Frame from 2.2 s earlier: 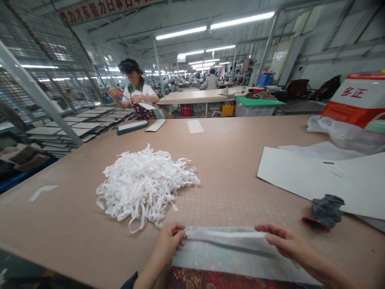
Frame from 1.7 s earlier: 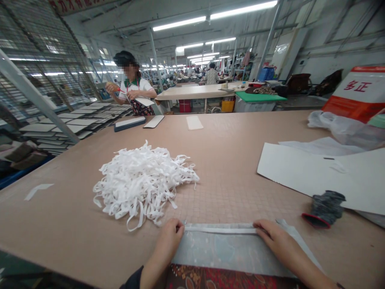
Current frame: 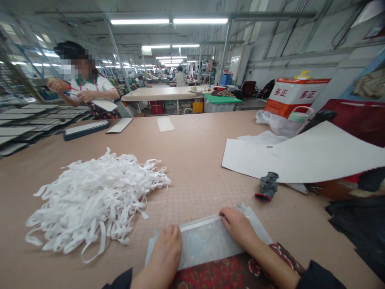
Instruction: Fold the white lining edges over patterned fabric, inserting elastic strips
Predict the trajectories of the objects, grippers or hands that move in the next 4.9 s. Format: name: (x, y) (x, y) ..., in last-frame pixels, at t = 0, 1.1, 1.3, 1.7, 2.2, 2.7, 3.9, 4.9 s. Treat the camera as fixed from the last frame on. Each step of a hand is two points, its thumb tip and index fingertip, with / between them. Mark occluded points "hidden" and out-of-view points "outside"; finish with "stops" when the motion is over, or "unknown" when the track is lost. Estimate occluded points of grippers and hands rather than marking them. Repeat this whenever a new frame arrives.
white elastic strip: (200, 223) (202, 222) (208, 218) (214, 217) (218, 214) (217, 214) (208, 218) (212, 215)
left hand: (172, 243)/(180, 234) (184, 235)/(197, 225) (199, 229)/(206, 226) (207, 228)/(212, 225) (213, 225)/(221, 217) (213, 225)/(221, 217) unknown
right hand: (224, 216)/(221, 218) (223, 214)/(221, 217) (223, 214)/(221, 217) (233, 210)/(230, 211) (240, 210)/(235, 209) (248, 207)/(242, 205) (250, 206)/(245, 205) (249, 204)/(242, 196)

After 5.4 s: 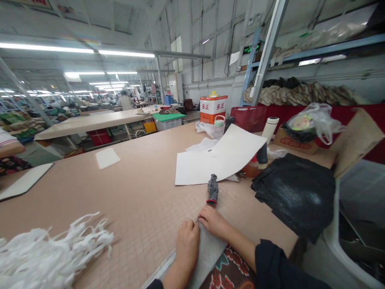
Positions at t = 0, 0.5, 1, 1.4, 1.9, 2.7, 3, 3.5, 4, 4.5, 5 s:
white elastic strip: (171, 256) (171, 259) (171, 260) (170, 259) (170, 261) (170, 260) (171, 260) (166, 262) outside outside outside
red patterned fabric with white lining: (197, 270) (197, 270) (197, 270) (197, 270) (197, 270) (197, 270) (197, 270) (194, 272) (187, 284) outside outside
left hand: (196, 230)/(198, 228) (196, 234)/(199, 225) (196, 233)/(199, 224) (194, 231)/(198, 228) (196, 235)/(199, 224) (196, 234)/(199, 224) (196, 234)/(199, 224) (191, 233)/(194, 233) (174, 265)/(179, 260) outside outside
right hand: (200, 219)/(200, 222) (200, 219)/(199, 220) (199, 216)/(197, 216) (202, 214)/(198, 215) (202, 219)/(201, 220) (199, 215)/(197, 215) (197, 217)/(198, 216) (200, 225)/(194, 227) (201, 239)/(193, 238) (198, 241)/(195, 243) (153, 286)/(155, 282)

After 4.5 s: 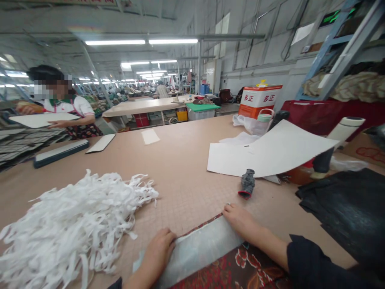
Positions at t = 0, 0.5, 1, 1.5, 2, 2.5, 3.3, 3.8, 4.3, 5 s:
white elastic strip: (179, 235) (182, 235) (185, 235) (188, 231) (191, 233) (191, 234) (186, 237) (177, 243) stops
red patterned fabric with white lining: (203, 252) (195, 258) (197, 258) (196, 258) (198, 259) (198, 260) (198, 262) (198, 263) (198, 264) (200, 261)
left hand: (173, 243)/(177, 245) (175, 239)/(178, 242) (175, 239)/(179, 236) (181, 238)/(184, 236) (182, 246)/(188, 236) (182, 248)/(188, 237) (176, 252)/(183, 244) (170, 265)/(177, 252) (176, 265)/(182, 249) (154, 270)/(163, 261)
right hand: (227, 218)/(223, 218) (186, 234)/(188, 231) (195, 230)/(195, 231) (195, 226)/(195, 229) (200, 236)/(197, 235) (200, 240)/(196, 237) (199, 244)/(193, 236) (189, 244)/(182, 242) (187, 249)/(180, 246) (198, 239)/(194, 244)

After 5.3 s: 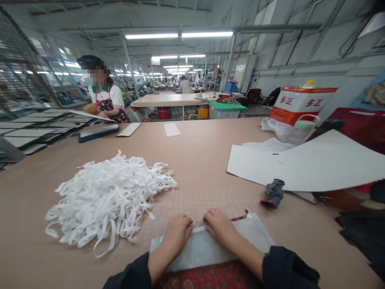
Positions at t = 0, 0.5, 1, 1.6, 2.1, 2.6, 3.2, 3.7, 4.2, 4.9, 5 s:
white elastic strip: (199, 229) (201, 226) (187, 230) (170, 235) (203, 225) (204, 227) hidden hidden hidden hidden hidden
left hand: (189, 229)/(191, 227) (196, 228)/(198, 231) (185, 234)/(189, 237) (199, 224)/(200, 228) (199, 227)/(200, 229) (201, 226)/(203, 229) (195, 229)/(198, 232) (186, 231)/(189, 236) (178, 235)/(180, 239) (164, 247)/(172, 241) (161, 248)/(169, 241)
right hand: (209, 224)/(205, 224) (206, 226)/(205, 226) (226, 228)/(225, 230) (207, 225)/(208, 225) (210, 220)/(207, 222) (209, 225)/(208, 225) (219, 228)/(218, 230) (215, 232)/(214, 234) (195, 241)/(192, 239) (182, 240)/(180, 243) (177, 239)/(174, 241)

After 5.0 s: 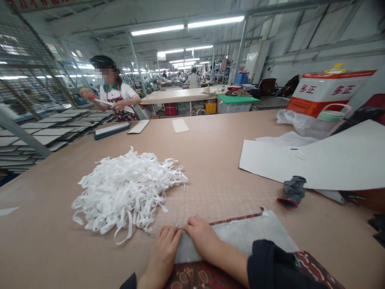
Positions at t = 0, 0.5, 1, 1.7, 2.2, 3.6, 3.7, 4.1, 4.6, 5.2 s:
left hand: (175, 239)/(183, 233) (174, 243)/(180, 237) (173, 243)/(179, 239) (170, 240)/(181, 237) (171, 241)/(179, 238) (238, 241)/(240, 233) (237, 241)/(239, 234) (237, 241)/(239, 232) (235, 239)/(236, 232) (234, 234)/(235, 229)
right hand: (189, 232)/(187, 233) (184, 233)/(183, 235) (179, 238)/(177, 238) (203, 239)/(200, 233) (239, 219)/(234, 224) (235, 214)/(233, 214) (235, 212)/(233, 213) (239, 224)/(231, 219) (240, 222)/(235, 220) (242, 226)/(235, 223)

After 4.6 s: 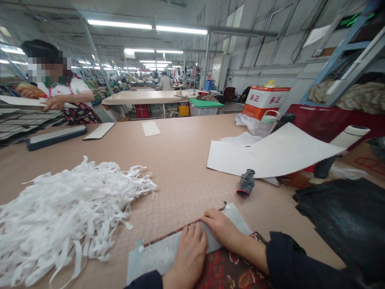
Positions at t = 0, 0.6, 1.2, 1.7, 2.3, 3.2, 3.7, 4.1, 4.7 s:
red patterned fabric with white lining: (198, 248) (198, 249) (197, 248) (198, 249) (198, 249) (197, 248) (198, 248) (198, 249) (193, 255)
left hand: (203, 242)/(204, 233) (202, 237)/(203, 231) (205, 238)/(209, 229) (205, 238)/(209, 230) (206, 238)/(209, 228) (197, 236)/(202, 227) (192, 240)/(197, 230) (186, 243)/(193, 233) (132, 267)/(141, 257)
right hand: (207, 223)/(202, 223) (209, 227)/(202, 225) (207, 216)/(207, 220) (207, 215)/(205, 216) (212, 226)/(204, 223) (209, 231)/(199, 223) (206, 232)/(199, 225) (203, 234)/(196, 225) (160, 243)/(158, 244)

